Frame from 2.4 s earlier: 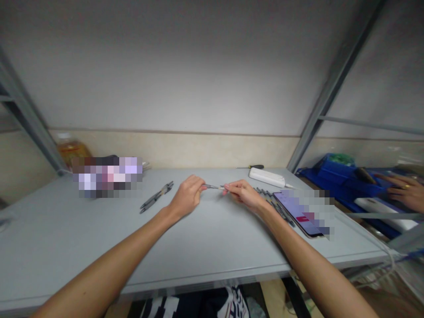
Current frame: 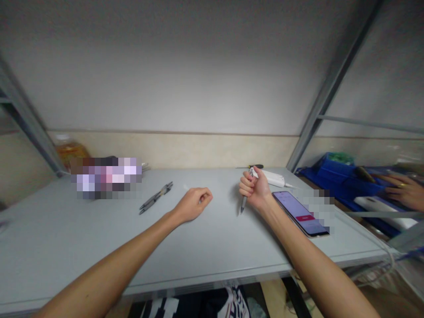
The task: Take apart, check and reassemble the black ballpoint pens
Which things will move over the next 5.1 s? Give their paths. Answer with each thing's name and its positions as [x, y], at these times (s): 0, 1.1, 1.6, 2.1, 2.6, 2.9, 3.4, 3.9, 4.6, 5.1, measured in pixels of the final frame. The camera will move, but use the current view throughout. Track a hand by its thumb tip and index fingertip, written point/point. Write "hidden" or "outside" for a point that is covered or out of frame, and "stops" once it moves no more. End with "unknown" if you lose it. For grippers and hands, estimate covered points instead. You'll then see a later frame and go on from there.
black ballpoint pen: [247, 192] [246, 192] [246, 194] [239, 192] [234, 191] hidden hidden hidden hidden hidden
right hand: [251, 167]/[254, 181] [251, 164]/[251, 180] [248, 169]/[251, 180] [238, 174]/[231, 174] [231, 193]/[233, 190] [244, 192]/[246, 190] [246, 190]/[246, 188] [247, 191]/[246, 189] stops

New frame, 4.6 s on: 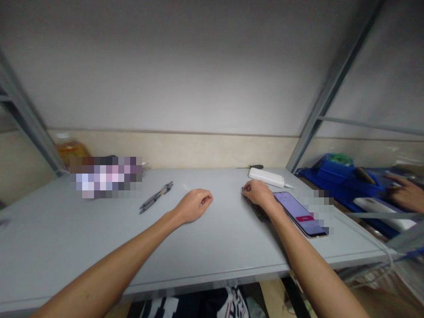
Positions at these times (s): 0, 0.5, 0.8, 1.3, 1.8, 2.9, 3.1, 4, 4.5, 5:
black ballpoint pen: [156, 199] [156, 199] [156, 199] [156, 199] [156, 199] [215, 201] [215, 199] [219, 190] [215, 198] [214, 197]
left hand: [212, 199]/[212, 204] [212, 199]/[212, 204] [211, 198]/[211, 203] [181, 190]/[185, 186] [177, 190]/[181, 184] [211, 197]/[217, 196] [213, 195]/[215, 192] [207, 194]/[214, 188] [204, 196]/[205, 199] [202, 200]/[203, 201]
right hand: [245, 192]/[245, 189] [248, 194]/[247, 189] [248, 195]/[247, 188] [239, 189]/[241, 188] [239, 189]/[240, 188] [218, 204]/[215, 196] [215, 202]/[214, 200] [222, 193]/[225, 201] [220, 200]/[222, 204] [224, 198]/[222, 199]

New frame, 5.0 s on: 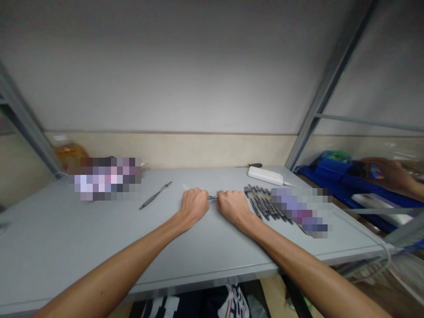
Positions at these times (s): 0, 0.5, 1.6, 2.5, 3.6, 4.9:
black ballpoint pen: [213, 197] [214, 200] [214, 203] [214, 197] [210, 193] [213, 182]
left hand: [200, 199]/[202, 201] [207, 191]/[206, 196] [208, 194]/[205, 199] [206, 199]/[206, 200] [206, 195]/[206, 192] [202, 183]/[201, 183]
right hand: [223, 198]/[221, 198] [215, 210]/[222, 215] [213, 210]/[219, 216] [220, 196]/[220, 198] [216, 191]/[217, 192] [223, 183]/[224, 185]

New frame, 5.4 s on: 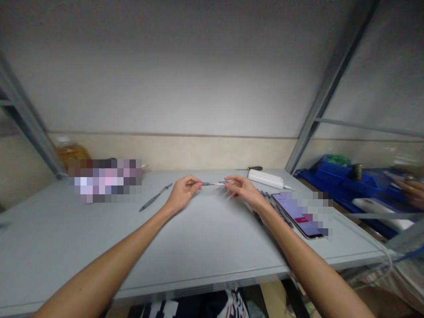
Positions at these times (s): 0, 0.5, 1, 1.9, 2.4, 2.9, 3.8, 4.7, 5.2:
left hand: [201, 184]/[201, 185] [196, 175]/[192, 191] [193, 174]/[192, 183] [193, 174]/[192, 181] [193, 175]/[192, 182] [197, 178]/[196, 184] [200, 180]/[199, 183] stops
right hand: [224, 185]/[224, 182] [225, 183]/[225, 181] [230, 178]/[230, 176] [232, 177]/[233, 176] [231, 178]/[232, 177] [225, 184]/[225, 181] [224, 183]/[224, 188] [225, 185]/[224, 184] [226, 182]/[227, 191]

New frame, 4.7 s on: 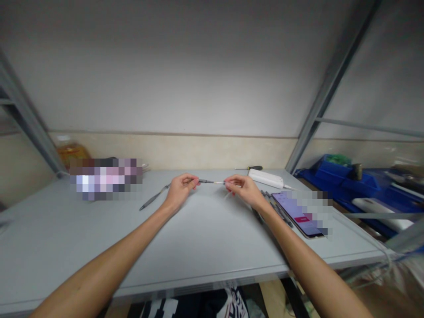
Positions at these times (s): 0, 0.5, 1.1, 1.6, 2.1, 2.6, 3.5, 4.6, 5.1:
black ballpoint pen: [213, 182] [214, 182] [214, 186] [216, 184] [216, 190] [215, 189] [217, 190] [241, 184] [244, 193]
left hand: [200, 179]/[198, 180] [201, 179]/[198, 181] [203, 183]/[199, 186] [202, 185]/[203, 186] [207, 193]/[209, 200] [204, 188]/[207, 191] [210, 194]/[209, 202] [216, 201]/[217, 201] [209, 198]/[209, 203]
right hand: [225, 184]/[224, 183] [226, 181]/[227, 190] [224, 186]/[229, 196] [227, 182]/[232, 192] [223, 186]/[224, 194] [222, 188]/[226, 198] [224, 183]/[224, 190] [247, 167]/[243, 169] [251, 167]/[252, 181]

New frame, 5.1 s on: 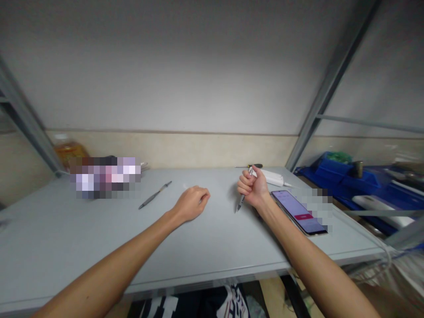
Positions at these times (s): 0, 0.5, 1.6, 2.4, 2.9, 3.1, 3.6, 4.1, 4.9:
black ballpoint pen: [244, 191] [245, 193] [246, 191] [246, 190] [236, 192] [235, 188] [242, 197] [248, 206] [248, 206]
left hand: [208, 196]/[208, 202] [208, 197]/[207, 204] [207, 197]/[208, 200] [207, 197]/[208, 201] [207, 197]/[208, 201] [207, 198]/[209, 202] [208, 198]/[208, 203] [207, 198]/[208, 203] [180, 189]/[183, 185]
right hand: [250, 165]/[252, 179] [249, 166]/[252, 179] [249, 167]/[252, 179] [247, 166]/[248, 177] [229, 177]/[229, 174] [228, 182]/[227, 179] [239, 185]/[239, 180] [239, 186]/[239, 182] [240, 187]/[238, 185]

